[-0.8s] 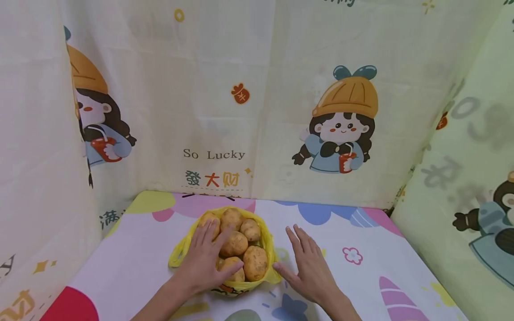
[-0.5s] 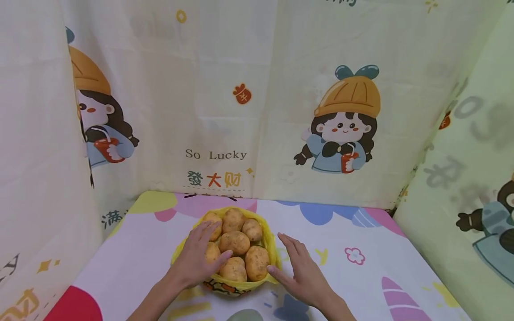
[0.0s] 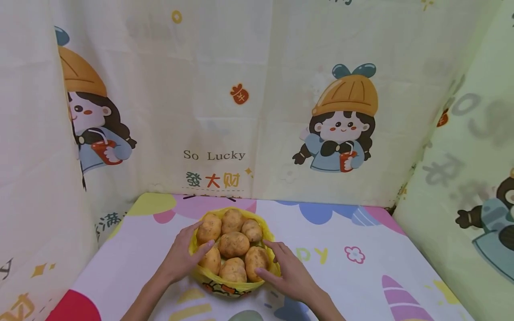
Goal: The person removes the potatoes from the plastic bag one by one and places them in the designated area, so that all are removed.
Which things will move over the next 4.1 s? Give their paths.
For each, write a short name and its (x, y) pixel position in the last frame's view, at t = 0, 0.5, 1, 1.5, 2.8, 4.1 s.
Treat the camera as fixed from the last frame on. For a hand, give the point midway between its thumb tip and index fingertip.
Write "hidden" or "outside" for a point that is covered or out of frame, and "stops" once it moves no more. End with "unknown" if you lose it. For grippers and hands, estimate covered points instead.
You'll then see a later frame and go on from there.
yellow-brown potato: (257, 263) (257, 262) (256, 263) (255, 262) (265, 259) (289, 244)
right hand: (258, 258) (254, 261) (252, 264) (252, 264) (263, 261) (288, 246)

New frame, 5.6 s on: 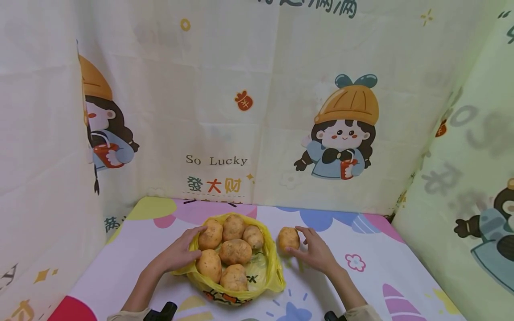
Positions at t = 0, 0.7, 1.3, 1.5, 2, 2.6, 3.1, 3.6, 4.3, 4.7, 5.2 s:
right hand: (292, 242) (292, 242) (282, 246) (276, 250) (264, 256) (250, 264) (242, 273) (236, 278) (229, 285) stops

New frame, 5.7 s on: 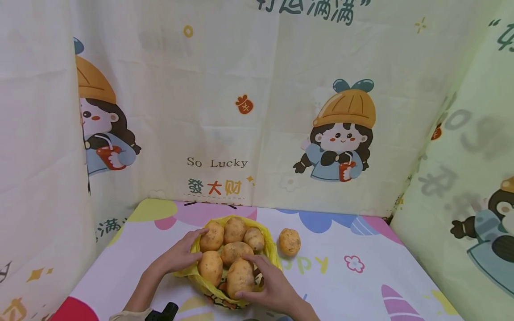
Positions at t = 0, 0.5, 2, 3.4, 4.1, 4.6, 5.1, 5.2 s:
large yellow-brown potato: (240, 278) (253, 272) (298, 268) (316, 251) (314, 244) (314, 240) stops
right hand: (238, 277) (252, 271) (298, 268) (318, 251) (317, 243) (318, 241) (317, 238) (316, 237)

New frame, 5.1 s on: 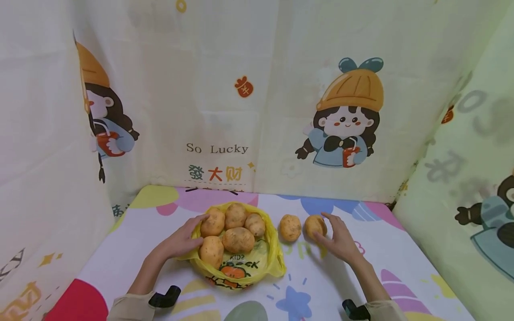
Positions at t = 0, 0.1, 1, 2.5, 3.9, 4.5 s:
right hand: (318, 226) (317, 225) (290, 231) (248, 241) (238, 247) (235, 250)

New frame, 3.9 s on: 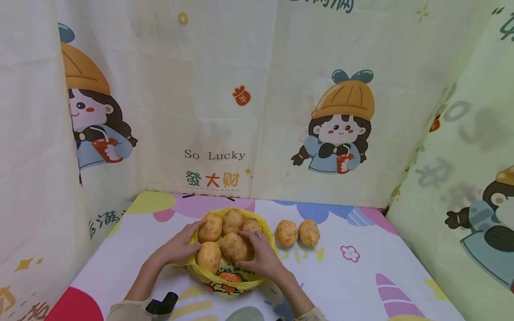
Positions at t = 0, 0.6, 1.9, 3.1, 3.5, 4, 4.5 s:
dark-spotted potato: (234, 247) (234, 249) (262, 245) (295, 234) (306, 232) (319, 231) (326, 232)
right hand: (236, 251) (233, 255) (264, 251) (300, 240) (310, 238) (324, 238) (331, 237)

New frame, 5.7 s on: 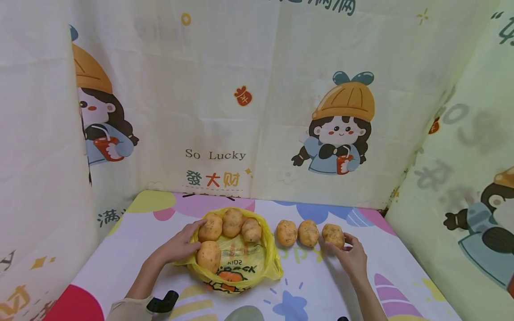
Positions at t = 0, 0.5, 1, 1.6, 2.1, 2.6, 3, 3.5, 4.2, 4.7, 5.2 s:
right hand: (338, 242) (337, 245) (339, 243) (332, 237) (314, 234) (292, 234) (271, 237) (259, 233) (253, 230) stops

